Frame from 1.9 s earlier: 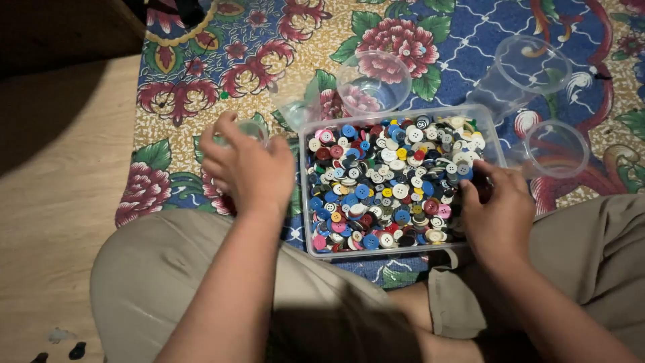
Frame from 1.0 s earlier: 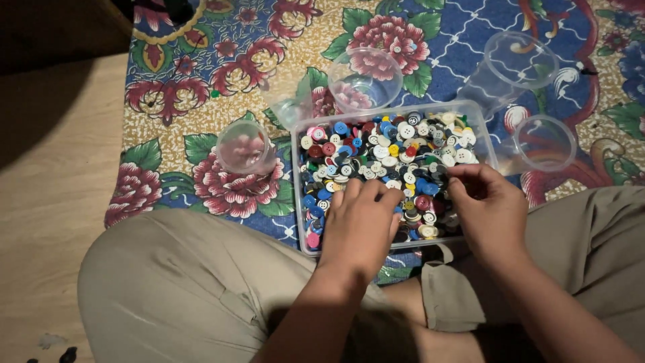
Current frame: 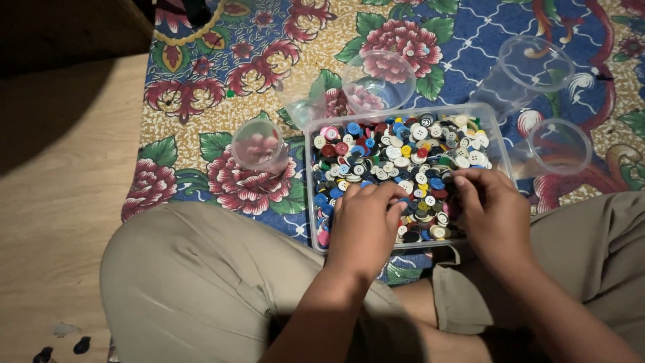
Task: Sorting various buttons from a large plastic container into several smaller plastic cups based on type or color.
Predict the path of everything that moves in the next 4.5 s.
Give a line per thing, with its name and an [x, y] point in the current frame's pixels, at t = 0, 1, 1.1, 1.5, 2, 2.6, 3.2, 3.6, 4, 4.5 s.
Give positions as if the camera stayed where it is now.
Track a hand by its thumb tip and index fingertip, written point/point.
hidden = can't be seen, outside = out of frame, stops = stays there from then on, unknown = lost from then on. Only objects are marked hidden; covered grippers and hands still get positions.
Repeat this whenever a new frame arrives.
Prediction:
bunch of blue buttons: hidden [428, 184] [423, 188] [423, 208] hidden hidden hidden [467, 170] [465, 171] [445, 185]
left hand: [401, 208]/[403, 197] [397, 206]/[397, 197] [399, 198]/[397, 194] [418, 207]/[414, 192] [405, 210]/[402, 202] [379, 221]/[392, 203] [384, 217]/[390, 198] [384, 219]/[390, 198] stops
right hand: [462, 184]/[460, 177] [435, 192]/[425, 172] [426, 193]/[419, 175] [432, 176]/[414, 179] [474, 183]/[447, 174] [481, 180]/[491, 168] [473, 185]/[473, 190] [489, 171]/[475, 179] [473, 176]/[463, 179] [455, 187]/[441, 173]

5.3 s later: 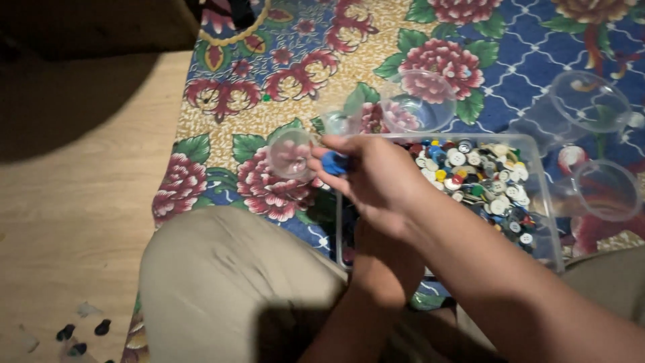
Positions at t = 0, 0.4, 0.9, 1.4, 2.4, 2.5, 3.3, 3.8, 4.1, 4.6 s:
bunch of blue buttons: [334, 162] [320, 151] [301, 163] stops
bunch of white buttons: hidden hidden hidden hidden [462, 192] [457, 195] [527, 193] hidden hidden hidden
left hand: [419, 233]/[418, 206] [427, 236]/[409, 206] [417, 245]/[405, 227] [400, 231]/[407, 223] [433, 201]/[432, 206] [433, 204]/[430, 205] [457, 163]/[471, 143] [444, 169]/[452, 163] [441, 182]/[438, 175] [426, 198]/[426, 192]
right hand: [335, 140]/[323, 140] [311, 126]/[314, 131] [356, 124]/[349, 107] [524, 211]/[510, 197] [471, 204]/[471, 192] [466, 206]/[473, 191] [547, 196]/[523, 180] [545, 182]/[521, 182] [537, 183]/[523, 164] [528, 183]/[528, 167]

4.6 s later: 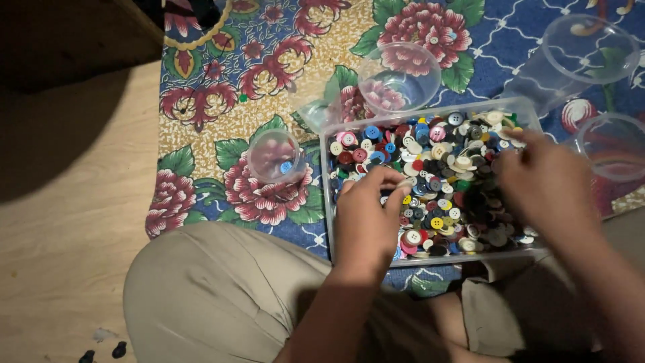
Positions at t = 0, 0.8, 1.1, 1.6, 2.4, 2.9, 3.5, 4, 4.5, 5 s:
bunch of white buttons: hidden [487, 134] [536, 151] [482, 173] [507, 129] [523, 98] stops
bunch of cream buttons: hidden hidden hidden hidden hidden hidden hidden [496, 172] [516, 165] [495, 132]
left hand: [402, 192]/[402, 185] [402, 199]/[402, 187] [403, 199]/[407, 188] [468, 179]/[467, 161] [471, 185]/[459, 158] [444, 203]/[433, 182] [423, 219]/[419, 183] [424, 214]/[420, 186] [414, 212]/[416, 187] [406, 230]/[410, 193]
right hand: [512, 157]/[512, 139] [493, 142]/[499, 133] [536, 135]/[523, 140] [506, 156]/[473, 149] outside/[628, 43] [485, 186]/[486, 156] [526, 180]/[530, 155] [505, 175]/[515, 174] [533, 161]/[515, 157] [498, 135]/[510, 124]

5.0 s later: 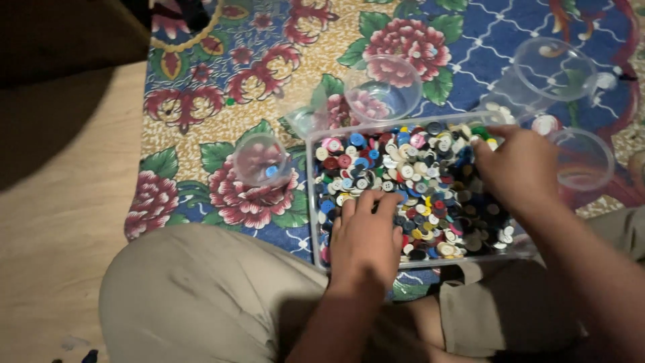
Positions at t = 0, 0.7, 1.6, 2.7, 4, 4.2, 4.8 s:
bunch of cream buttons: [478, 143] [503, 167] [529, 122] [496, 114] hidden hidden hidden
blue button: [400, 197] [402, 197] [321, 167] hidden hidden hidden hidden
blue button: hidden hidden hidden [476, 200] [360, 161] [261, 141] hidden
left hand: [393, 234]/[398, 198] [405, 205]/[396, 186] [334, 160]/[334, 150] [304, 159]/[299, 137] [345, 171]/[354, 145] [259, 148]/[254, 139] [266, 161]/[279, 157]
right hand: [481, 145]/[492, 136] [518, 161]/[504, 150] [571, 120]/[539, 112] [478, 215]/[490, 202] [448, 184]/[435, 170] [510, 172]/[502, 165] [462, 182]/[470, 163]

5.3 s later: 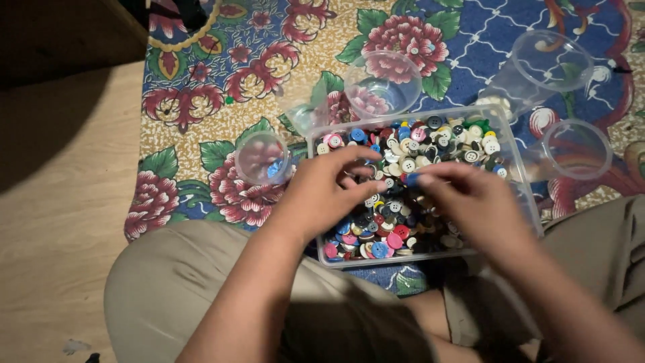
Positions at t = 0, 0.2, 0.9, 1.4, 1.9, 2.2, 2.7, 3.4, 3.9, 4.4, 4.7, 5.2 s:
blue button: [412, 179] [384, 182] [277, 139] hidden hidden hidden hidden hidden hidden hidden hidden hidden
few white buttons: hidden hidden hidden hidden [483, 156] [459, 153] [423, 160] [483, 125] [574, 40] hidden hidden hidden
left hand: [377, 193]/[377, 159] [369, 184]/[374, 179] [269, 152]/[273, 147] [268, 171]/[267, 172] [268, 162]/[262, 159] [275, 147]/[266, 135] [283, 152]/[273, 142] [364, 207]/[373, 197] [376, 251]/[381, 233] [371, 242]/[376, 238] [371, 230]/[373, 221] [375, 223]/[372, 218]
right hand: [425, 186]/[422, 178] [399, 189]/[391, 182] [504, 157]/[489, 139] [491, 144]/[484, 131] [500, 148]/[484, 147] [455, 164]/[455, 145] [432, 165]/[431, 144] [492, 123]/[489, 132] [577, 74]/[587, 39] [543, 94]/[535, 93] [444, 252]/[442, 235] [432, 233]/[425, 219]

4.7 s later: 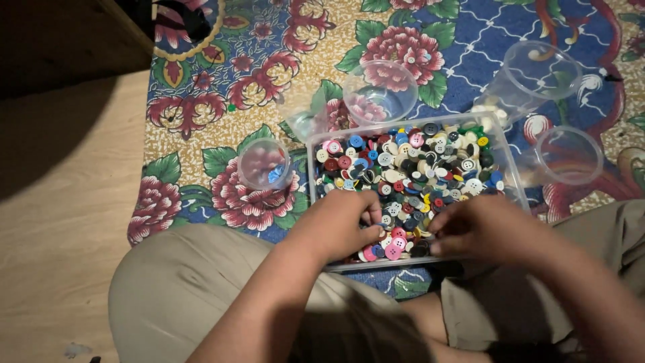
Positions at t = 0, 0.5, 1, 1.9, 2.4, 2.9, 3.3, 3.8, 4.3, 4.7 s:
blue button: hidden hidden hidden hidden hidden hidden [431, 169] [344, 168] [269, 167] hidden
off-white button: hidden hidden hidden hidden hidden hidden hidden hidden [454, 140] [472, 142]
left hand: [369, 233]/[371, 224] [373, 225]/[370, 220] [363, 202]/[365, 193] [272, 170]/[279, 170] [270, 153]/[262, 143] [322, 160]/[316, 143] [369, 187]/[372, 167] [331, 168]/[342, 161] [267, 181]/[269, 183] [268, 171]/[275, 172]
right hand: [441, 255]/[439, 238] [429, 236]/[422, 222] [397, 228]/[389, 202] [497, 184]/[490, 158] [497, 193]/[484, 154] [476, 197]/[473, 149] [448, 181]/[457, 140] [421, 195]/[422, 160] [462, 152]/[465, 142] [480, 152]/[478, 151]

